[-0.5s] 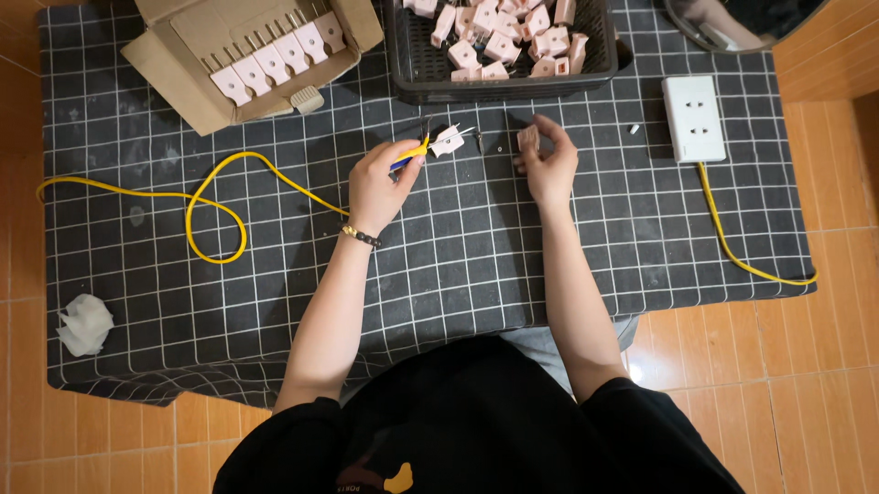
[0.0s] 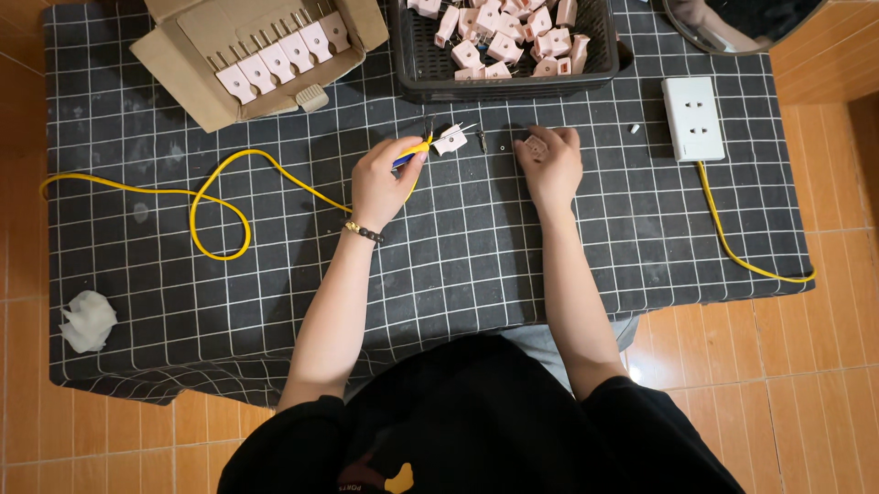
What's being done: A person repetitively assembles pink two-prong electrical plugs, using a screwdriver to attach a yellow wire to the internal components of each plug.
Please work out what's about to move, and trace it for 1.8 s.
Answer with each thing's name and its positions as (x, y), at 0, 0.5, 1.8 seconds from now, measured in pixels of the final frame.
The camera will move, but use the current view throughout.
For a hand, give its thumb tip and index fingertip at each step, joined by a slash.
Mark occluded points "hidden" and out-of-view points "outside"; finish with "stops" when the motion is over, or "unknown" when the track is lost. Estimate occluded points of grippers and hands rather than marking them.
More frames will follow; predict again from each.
small metal screw: (483, 141) (483, 141) (514, 133)
right hand: (512, 136)/(528, 121) (483, 146)/(496, 132) (522, 119)/(521, 112)

